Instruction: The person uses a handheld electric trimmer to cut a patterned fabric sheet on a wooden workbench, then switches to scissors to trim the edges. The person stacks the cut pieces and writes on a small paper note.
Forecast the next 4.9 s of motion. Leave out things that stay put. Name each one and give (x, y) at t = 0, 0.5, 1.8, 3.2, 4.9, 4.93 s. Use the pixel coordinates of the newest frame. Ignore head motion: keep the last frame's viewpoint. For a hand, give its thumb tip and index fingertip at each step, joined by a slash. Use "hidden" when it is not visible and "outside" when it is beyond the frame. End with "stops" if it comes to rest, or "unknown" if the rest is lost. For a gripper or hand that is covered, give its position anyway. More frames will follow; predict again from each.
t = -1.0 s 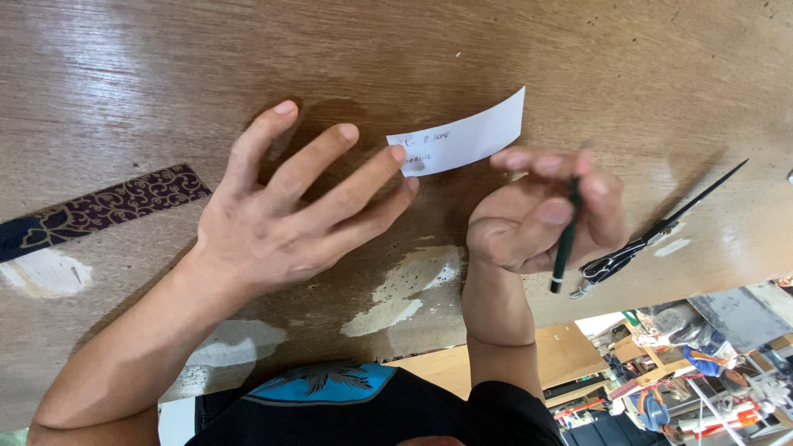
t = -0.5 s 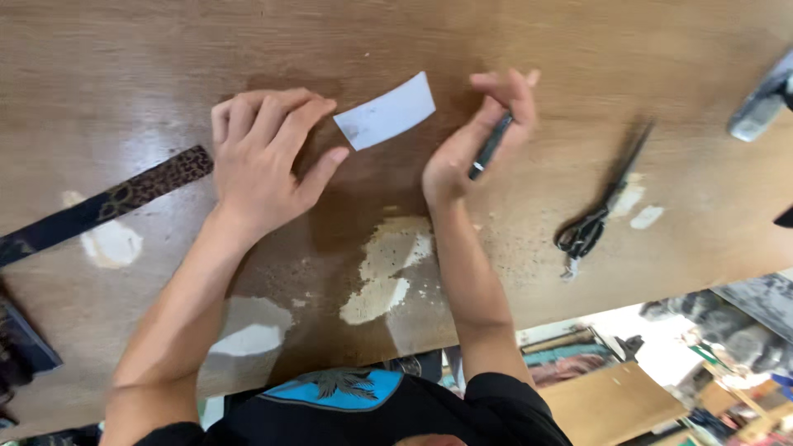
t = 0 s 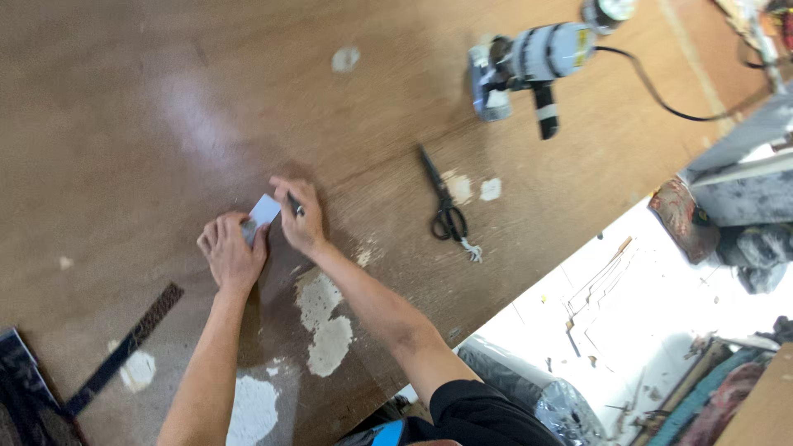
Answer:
small white paper note: (260, 216) (251, 218) outside outside hidden hidden
dark green pen: (294, 203) (412, 367) hidden hidden hidden hidden
large black scissors: (442, 198) (442, 198) (442, 198) (442, 198) (438, 323) (438, 330)
left hand: (265, 229)/(246, 218) (253, 227)/(246, 222) outside outside unknown
right hand: (280, 192)/(273, 184) (406, 371)/(406, 371) outside outside (430, 362)/(443, 373) (430, 368)/(443, 379)

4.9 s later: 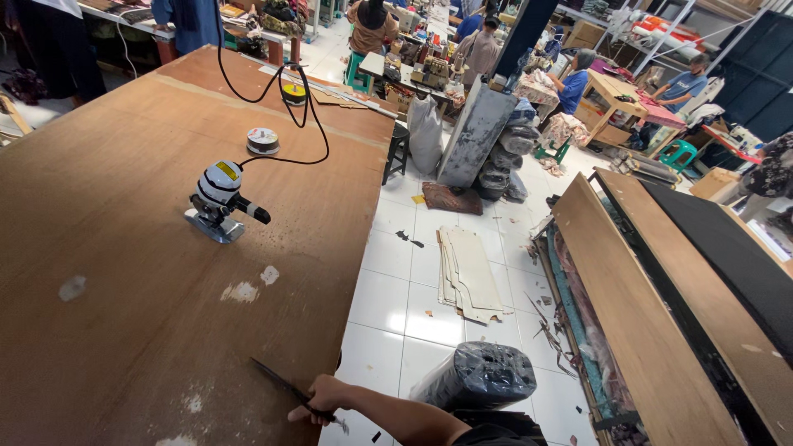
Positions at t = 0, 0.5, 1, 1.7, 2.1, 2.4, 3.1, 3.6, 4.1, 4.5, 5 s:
small white paper note: hidden hidden hidden outside outside outside (247, 435) outside outside outside outside
large black scissors: (294, 390) (262, 421) (260, 436) (256, 434) (229, 376) (225, 382) (233, 406) (233, 428) (252, 414) (319, 400) (343, 406)
right hand: (292, 414)/(314, 414) outside outside outside (256, 432)/(265, 417) (248, 435)/(259, 417) (254, 430)/(268, 420) (272, 439)/(275, 422) outside/(291, 433) outside outside

